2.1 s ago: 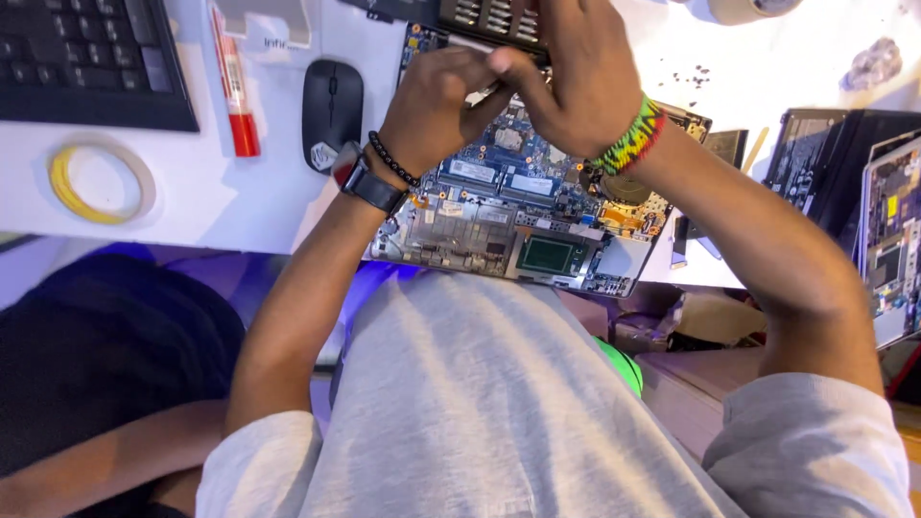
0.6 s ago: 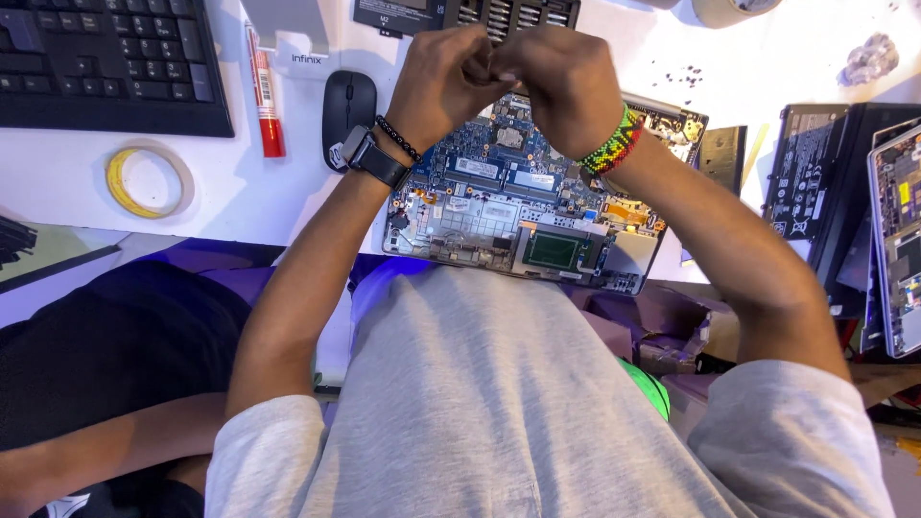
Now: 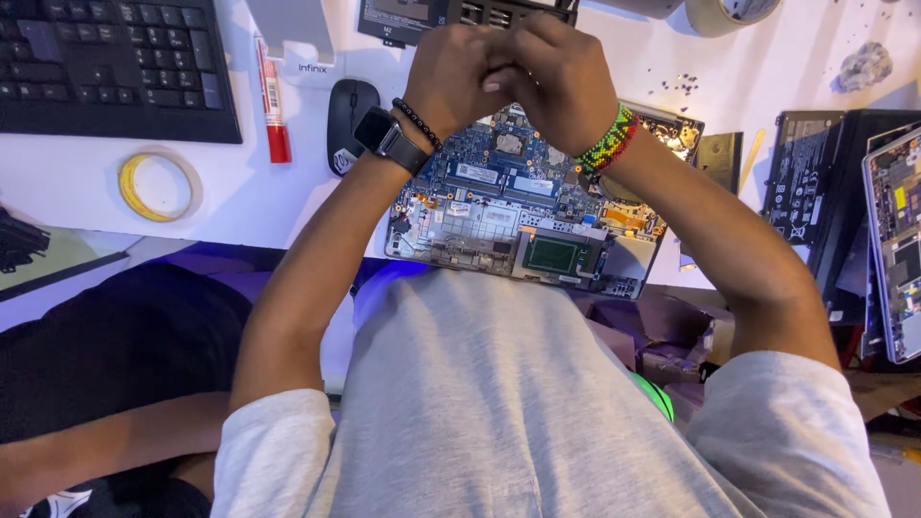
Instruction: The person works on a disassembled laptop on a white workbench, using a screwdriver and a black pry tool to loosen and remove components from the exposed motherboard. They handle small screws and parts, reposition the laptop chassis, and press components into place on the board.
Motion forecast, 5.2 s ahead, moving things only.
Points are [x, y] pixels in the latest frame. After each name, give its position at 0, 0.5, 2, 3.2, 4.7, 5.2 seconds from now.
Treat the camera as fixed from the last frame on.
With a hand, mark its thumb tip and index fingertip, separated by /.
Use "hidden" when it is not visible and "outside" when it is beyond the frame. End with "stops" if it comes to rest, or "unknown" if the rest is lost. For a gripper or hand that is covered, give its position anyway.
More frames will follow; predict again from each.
black precision screwdriver: [497, 66] [502, 63] [767, 103] [598, 138] [509, 83] [710, 75]
left hand: [526, 76]/[507, 71] [516, 77]/[503, 57] [628, 96]/[629, 91] [491, 108]/[489, 78] [459, 65]/[470, 65] [497, 124]/[494, 121]
right hand: [497, 69]/[496, 63] [489, 89]/[506, 46] [789, 112]/[806, 102] [624, 133]/[629, 123] [494, 85]/[504, 88] [694, 72]/[698, 82]

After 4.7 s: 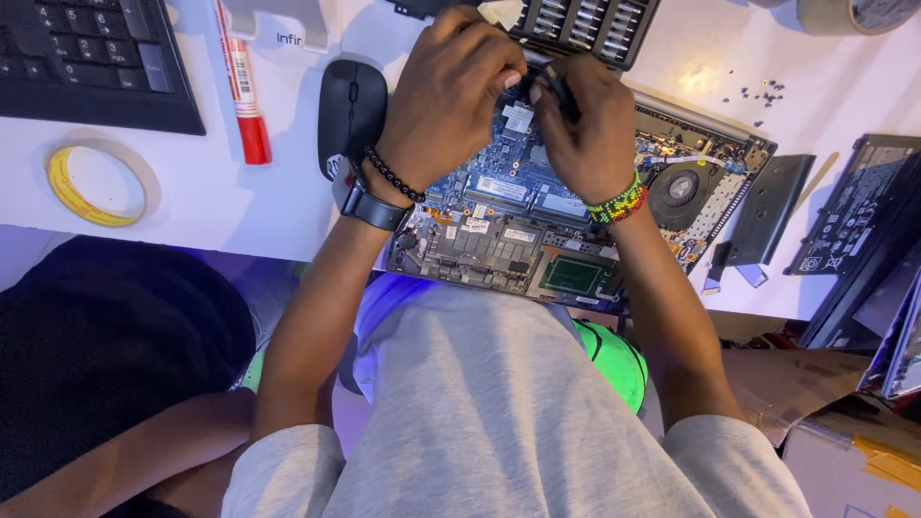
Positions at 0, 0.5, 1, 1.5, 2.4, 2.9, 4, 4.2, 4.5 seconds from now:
black precision screwdriver: [558, 89] [808, 95] [742, 167] [606, 196] [605, 196] [613, 208] [671, 280] [681, 281] [686, 277]
left hand: [499, 66]/[514, 72] [540, 157]/[536, 149] [549, 122]/[527, 100] [533, 119]/[535, 105] [362, 250]/[364, 250] [337, 257]/[304, 243] [609, 237]/[610, 220] [623, 237]/[626, 220] [635, 231]/[630, 221]
right hand: [540, 92]/[551, 94] [790, 86]/[791, 101] [725, 138]/[722, 148] [589, 182]/[596, 179] [576, 184]/[587, 172] [582, 194]/[593, 189] [661, 262]/[669, 240] [668, 258]/[678, 240] [671, 253]/[687, 235]

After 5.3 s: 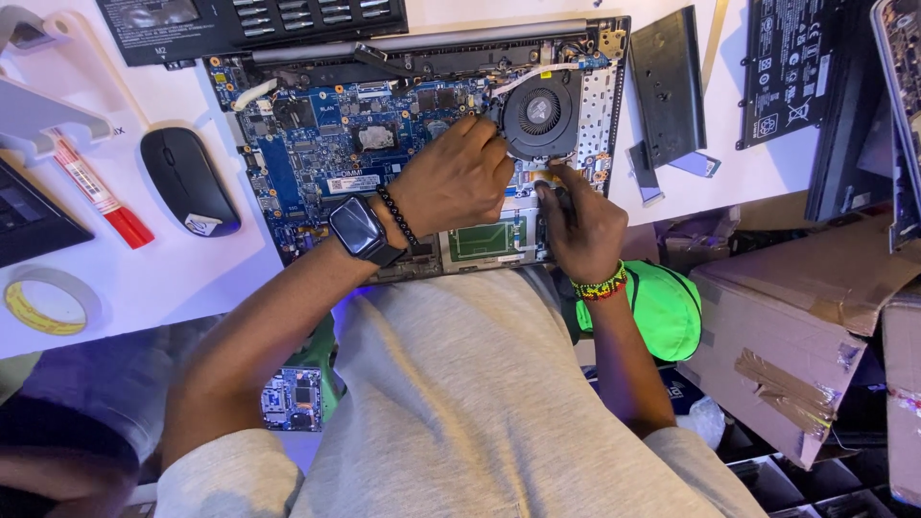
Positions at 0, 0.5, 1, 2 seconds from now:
black precision screwdriver: [567, 206] [566, 225] hidden hidden
left hand: [501, 182]/[494, 170] [489, 233]/[505, 203] [483, 240]/[496, 216] [459, 215]/[471, 181]
right hand: [541, 186]/[551, 164] [555, 206]/[552, 179] [531, 227]/[514, 203] [511, 216]/[516, 204]

